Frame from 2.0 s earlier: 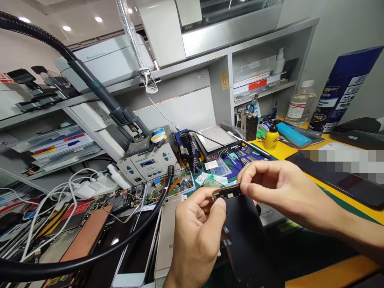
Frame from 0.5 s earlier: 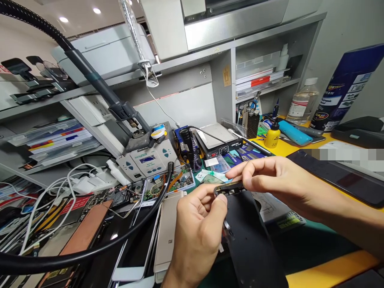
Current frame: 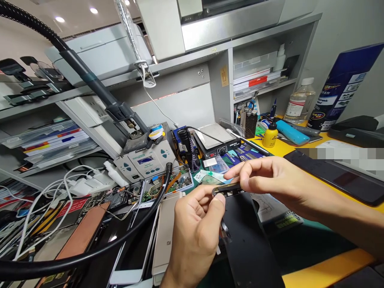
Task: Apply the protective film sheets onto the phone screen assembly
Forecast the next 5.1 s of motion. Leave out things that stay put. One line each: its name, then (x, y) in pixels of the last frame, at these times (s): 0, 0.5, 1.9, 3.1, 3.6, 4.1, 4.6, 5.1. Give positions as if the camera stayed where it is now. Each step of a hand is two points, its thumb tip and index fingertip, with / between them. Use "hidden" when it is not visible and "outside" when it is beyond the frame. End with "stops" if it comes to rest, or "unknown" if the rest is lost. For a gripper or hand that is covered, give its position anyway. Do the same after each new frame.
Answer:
black phone screen assembly: (246, 238) (247, 238) (246, 239) (242, 231) (245, 228) (247, 227) (242, 225) (242, 220)
left hand: (229, 191)/(234, 195) (231, 188)/(235, 198) (227, 188)/(232, 197) (219, 186)/(219, 184) (219, 186)/(217, 185) (217, 186)/(219, 191) (217, 188)/(217, 186) (216, 193)/(219, 190)
right hand: (238, 185)/(247, 193) (239, 186)/(247, 193) (237, 186)/(245, 190) (248, 173)/(244, 178) (241, 186)/(244, 178) (247, 193)/(251, 187) (247, 187)/(250, 183) (244, 187)/(253, 189)

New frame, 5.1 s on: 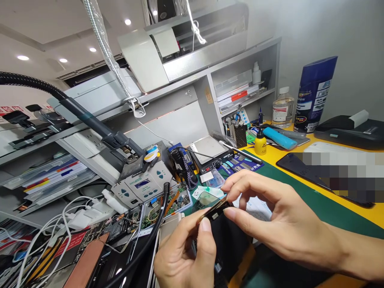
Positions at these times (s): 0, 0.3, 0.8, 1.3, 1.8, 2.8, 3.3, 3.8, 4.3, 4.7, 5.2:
black phone screen assembly: (230, 244) (231, 245) (236, 257) (243, 257) (238, 257) (232, 266) (227, 262) (226, 254) stops
left hand: (205, 216)/(209, 212) (206, 217)/(210, 213) (212, 219)/(218, 219) (215, 220)/(221, 216) (213, 216)/(213, 212) (217, 213)/(218, 219) (211, 209)/(215, 217) (211, 210)/(215, 210) (212, 211)/(216, 212) (211, 210)/(215, 210) (211, 211)/(215, 208)
right hand: (228, 209)/(235, 210) (226, 206)/(237, 209) (220, 225)/(217, 210) (219, 216)/(227, 219) (223, 214)/(231, 221) (223, 230)/(222, 235) (223, 222)/(219, 215) (232, 224)/(215, 220) (228, 222)/(221, 220) (229, 220)/(216, 221) (229, 213)/(221, 218)

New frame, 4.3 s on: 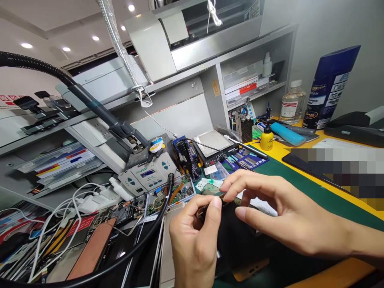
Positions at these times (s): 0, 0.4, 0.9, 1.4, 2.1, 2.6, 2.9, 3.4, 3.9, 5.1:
black phone screen assembly: (235, 238) (234, 238) (235, 237) (253, 221) (229, 231) (241, 226) (249, 227) (248, 230) (239, 217) (228, 232)
left hand: (220, 199)/(223, 200) (219, 197)/(222, 198) (219, 198)/(223, 196) (220, 208)/(222, 208) (209, 218)/(210, 220) (215, 219)/(218, 217) (217, 223)/(222, 219) (217, 221)/(219, 216) (201, 208)/(199, 209) (193, 203)/(202, 213)
right hand: (236, 209)/(229, 206) (237, 207)/(225, 207) (237, 202)/(229, 205) (243, 205)/(241, 211) (235, 212)/(231, 216) (240, 215)/(229, 218) (244, 216)/(233, 225) (241, 218)/(234, 225) (234, 211)/(225, 202) (218, 204)/(217, 204)

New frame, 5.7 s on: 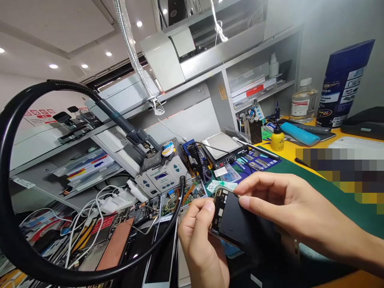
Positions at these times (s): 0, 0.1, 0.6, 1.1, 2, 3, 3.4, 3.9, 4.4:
black phone screen assembly: (247, 228) (247, 228) (249, 228) (248, 219) (258, 211) (256, 214) (254, 215) (255, 215) (257, 214)
left hand: (209, 199)/(218, 211) (210, 198)/(217, 211) (211, 197)/(216, 214) (219, 197)/(223, 205) (230, 204)/(232, 198) (232, 205)/(234, 202) (231, 204)/(236, 201) (232, 207)/(236, 204) (236, 209)/(241, 203)
right hand: (233, 207)/(236, 199) (234, 206)/(237, 198) (235, 205)/(241, 201) (238, 200)/(241, 200) (242, 194)/(248, 198) (245, 198)/(253, 206) (247, 201)/(255, 209) (247, 200)/(247, 197) (259, 205)/(250, 201)

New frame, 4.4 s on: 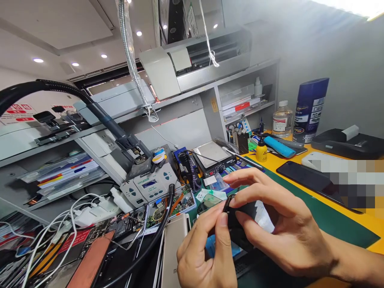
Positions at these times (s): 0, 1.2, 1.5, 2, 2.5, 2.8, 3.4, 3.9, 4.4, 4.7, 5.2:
black phone screen assembly: (241, 222) (242, 222) (240, 220) (241, 227) (238, 232) (238, 235) (240, 239) (232, 240) stops
left hand: (222, 217)/(227, 211) (222, 216)/(226, 212) (220, 218)/(221, 220) (221, 226)/(227, 225) (222, 231)/(229, 229) (221, 234)/(228, 233) (219, 234)/(225, 234) (217, 237)/(222, 234) stops
right hand: (243, 212)/(235, 209) (243, 216)/(237, 207) (238, 216)/(233, 212) (237, 220)/(233, 222) (242, 222)/(241, 228) (240, 223)/(241, 230) (233, 227)/(233, 232) (231, 220)/(235, 236) (234, 228)/(235, 242) (233, 230)/(233, 237) (235, 230)/(238, 244)

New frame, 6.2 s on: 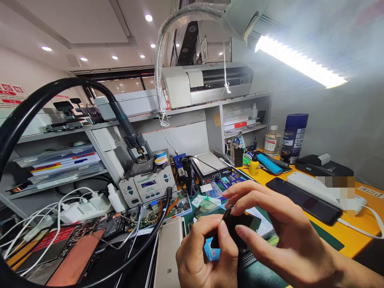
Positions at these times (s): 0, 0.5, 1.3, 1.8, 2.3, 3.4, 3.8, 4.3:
black phone screen assembly: (238, 226) (237, 227) (238, 229) (238, 237) (240, 244) (234, 237) stops
left hand: (220, 223)/(224, 222) (220, 223)/(225, 222) (222, 220)/(228, 221) (221, 217)/(223, 218) (222, 214)/(222, 211) (225, 207)/(224, 214) (221, 206)/(221, 204) (222, 205)/(224, 204)
right hand: (244, 226)/(237, 218) (237, 223)/(236, 225) (235, 215)/(238, 221) (231, 216)/(233, 220) (225, 208)/(231, 216) (224, 205)/(231, 211) (223, 199)/(231, 202) (221, 199)/(230, 203)

